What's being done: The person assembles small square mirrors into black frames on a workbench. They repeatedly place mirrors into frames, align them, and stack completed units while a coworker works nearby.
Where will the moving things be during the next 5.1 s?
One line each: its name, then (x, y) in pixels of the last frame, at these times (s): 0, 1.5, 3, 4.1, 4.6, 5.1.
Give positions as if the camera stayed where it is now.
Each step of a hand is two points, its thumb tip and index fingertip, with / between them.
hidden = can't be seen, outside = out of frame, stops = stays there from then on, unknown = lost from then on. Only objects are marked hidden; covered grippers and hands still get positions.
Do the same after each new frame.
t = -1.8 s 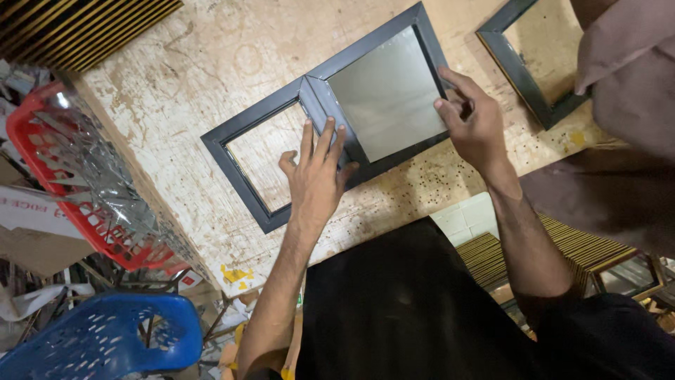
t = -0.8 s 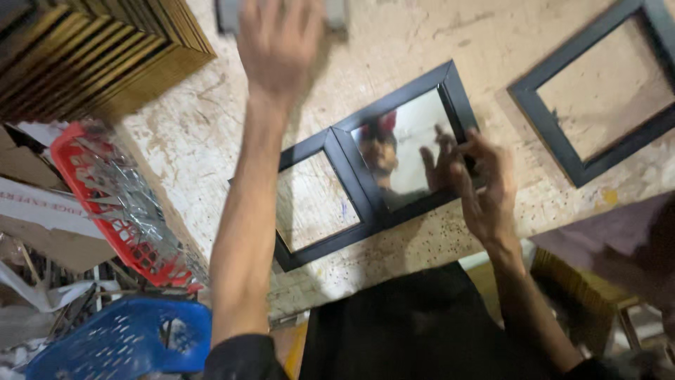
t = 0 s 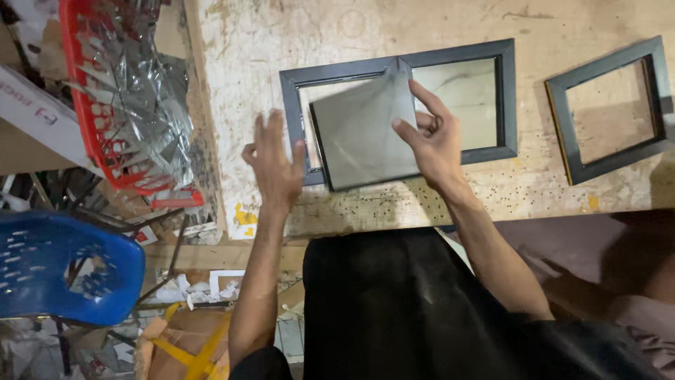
black square frame: (343, 121) (339, 126) (344, 135) outside outside hidden
black square frame: (456, 103) (456, 103) (350, 120) outside outside hidden
square mirror: (456, 106) (456, 106) (349, 121) outside hidden hidden
square mirror: (366, 132) (339, 126) hidden hidden hidden hidden
left hand: (296, 142)/(275, 114) (312, 150)/(294, 129) (307, 155)/(298, 151) (253, 63)/(220, 33) outside unknown
right hand: (396, 128)/(413, 82) (361, 122)/(368, 99) (395, 136)/(422, 102) (410, 50)/outside outside outside

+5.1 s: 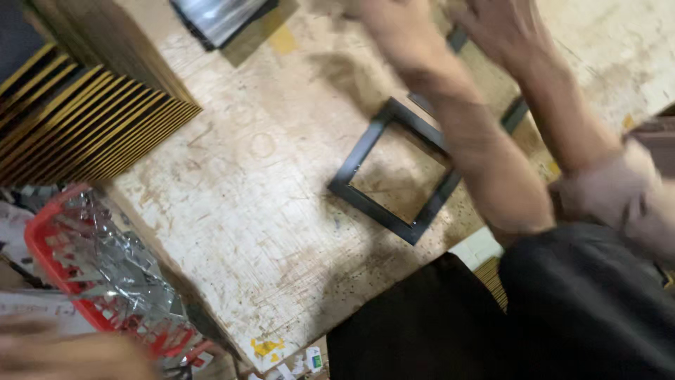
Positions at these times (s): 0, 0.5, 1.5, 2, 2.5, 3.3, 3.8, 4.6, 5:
black square frame: (399, 171) (399, 171) (275, 244) (275, 250) (277, 255) (267, 250) (268, 250) (274, 258) (274, 258)
black square frame: (469, 90) (488, 89) (362, 180) (362, 187) (360, 191) (350, 175) (351, 179) (350, 191) (357, 192)
square mirror: hidden hidden hidden hidden hidden (377, 182) (353, 175) (350, 193) (353, 201)
square mirror: hidden hidden hidden hidden hidden hidden hidden (219, 25) (300, 137)
right hand: (351, 18)/(345, 4) (475, 41)/(510, 11) (419, 176)/(414, 154) (427, 171)/(420, 156) (462, 165)/(455, 150) (410, 183)/(419, 139) (376, 174)/(378, 135) (381, 180)/(375, 163) (400, 194)/(381, 176)

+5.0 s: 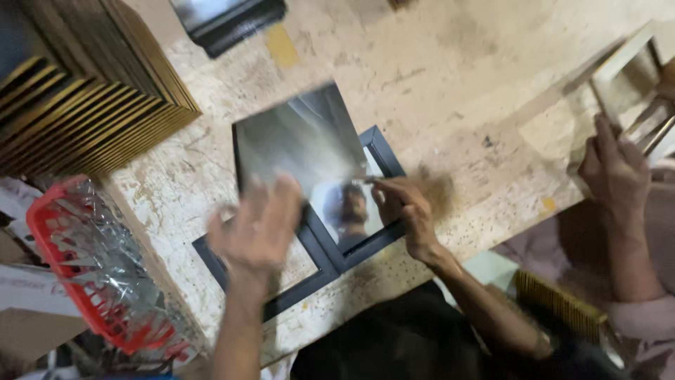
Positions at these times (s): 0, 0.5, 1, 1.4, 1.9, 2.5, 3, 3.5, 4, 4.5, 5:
black square frame: (269, 259) (258, 256) (266, 242) (271, 247) (269, 249) (265, 258) stops
black square frame: (353, 201) (359, 193) (359, 193) (359, 193) (359, 193) (355, 200) (377, 197) (377, 197) (352, 201) (344, 199) (346, 199)
square mirror: (350, 209) (369, 181) (369, 181) (369, 181) (369, 181) (353, 197) (371, 196) stops
square mirror: (298, 142) (335, 234) (299, 255) (272, 249) (267, 251) (267, 257) stops
black square frame: (638, 84) (638, 84) (638, 84) (638, 84) (638, 84) (638, 84) (454, 132) (478, 120) (457, 128) (449, 134) (444, 132)
square mirror: hidden hidden hidden hidden hidden hidden (241, 6) (387, 97) (475, 128) (448, 137) (439, 135)
left hand: (287, 180)/(286, 175) (252, 284)/(218, 274) (255, 291)/(228, 266) (255, 287)/(232, 264) (265, 290)/(227, 268) (213, 308)/(196, 290) (267, 33)/outside (384, 155)/(387, 141) (424, 190)/(398, 155) (421, 191)/(403, 154) (425, 187)/(404, 142)
right hand: (395, 206)/(378, 188) (378, 253)/(381, 212) (348, 275)/(351, 240) (318, 262)/(319, 227) (308, 260)/(304, 236) (379, 229)/(384, 207) (509, 178)/(515, 163) (517, 194)/(491, 165) (525, 158)/(540, 121) (492, 162)/(507, 128) (469, 149)/(502, 119)

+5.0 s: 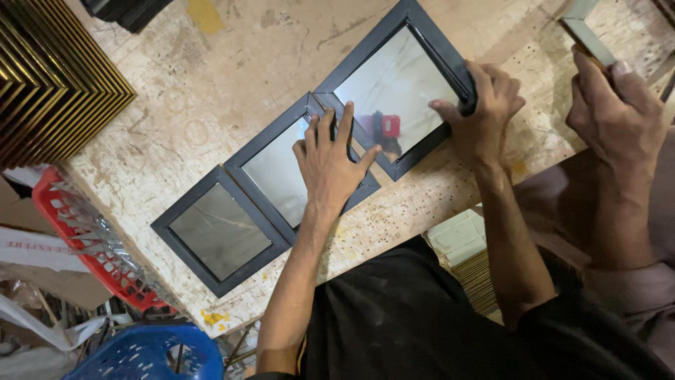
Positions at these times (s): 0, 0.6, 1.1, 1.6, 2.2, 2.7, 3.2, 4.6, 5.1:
black square frame: (219, 231) (219, 231) (222, 222) (228, 220) (240, 207) (226, 210) (268, 223) outside outside
black square frame: (301, 169) (302, 164) (313, 161) (321, 154) (292, 180) (234, 208) (265, 211) outside outside
square mirror: (293, 171) (293, 171) (293, 171) (282, 211) (270, 251) hidden hidden hidden hidden
square mirror: (219, 231) (219, 231) (220, 224) (225, 223) (227, 218) hidden hidden hidden hidden
black square frame: (395, 90) (405, 85) (343, 129) (305, 153) (281, 161) (226, 217) (252, 207) outside outside
square mirror: (395, 92) (407, 83) (342, 130) (302, 156) (276, 162) (222, 221) hidden hidden hidden
left hand: (379, 152)/(350, 105) (383, 139)/(360, 100) (214, 241)/(170, 256) (206, 254)/(195, 259) (205, 252)/(212, 236) (220, 258)/(204, 242) (223, 241)/(201, 226) outside outside
right hand: (430, 106)/(463, 68) (455, 76)/(469, 67) (389, 124)/(403, 112) (348, 144)/(368, 117) (325, 163)/(330, 137) (268, 207)/(269, 156) (297, 189)/(280, 172) outside outside

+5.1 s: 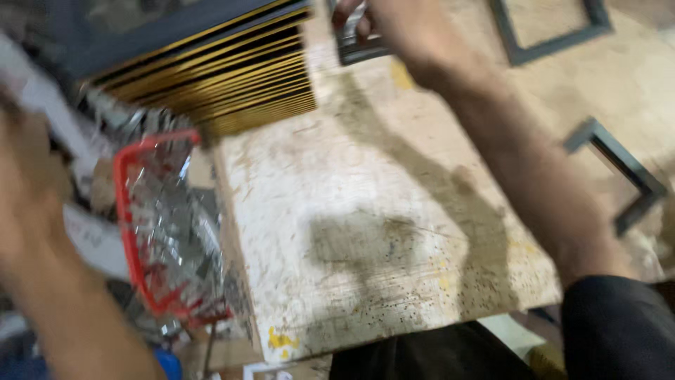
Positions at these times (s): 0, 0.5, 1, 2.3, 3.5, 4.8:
black square frame: (596, 190) (603, 197) (451, 243) (376, 238) stops
square mirror: hidden (384, 1) (384, 1) (395, 37) (464, 268) (438, 265)
left hand: (39, 85)/(27, 80) (306, 290)/(291, 280) (340, 283)/(333, 263) (390, 75)/(386, 65) (423, 230)/(406, 219) (382, 243)/(395, 234)
right hand: outside/(345, 11) (534, 243)/(592, 208) (421, 281)/(441, 229) (465, 256)/(478, 239) (477, 282)/(474, 257) (444, 291)/(436, 281)

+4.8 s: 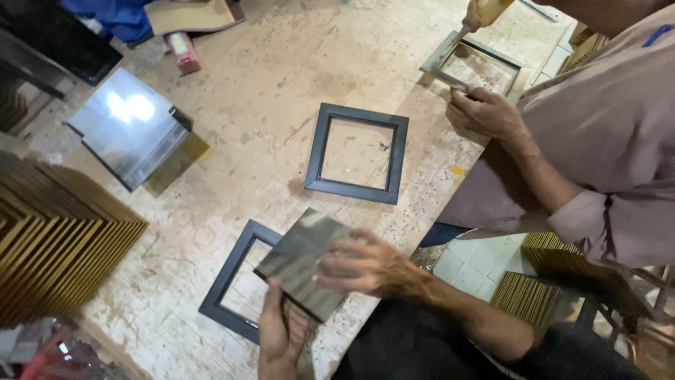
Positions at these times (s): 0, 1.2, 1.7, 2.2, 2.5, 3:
square mirror: (308, 264) (240, 287) (245, 288) (256, 285) stops
left hand: (272, 279)/(287, 261) (264, 326)/(234, 320) (264, 318)/(229, 318) (269, 315)/(230, 316) (261, 320)/(225, 326) (280, 324)/(246, 330)
right hand: (337, 277)/(315, 277) (299, 275)/(284, 243) (300, 274)/(282, 242) (304, 270)/(291, 233) (305, 265)/(295, 226) (312, 262)/(297, 229)

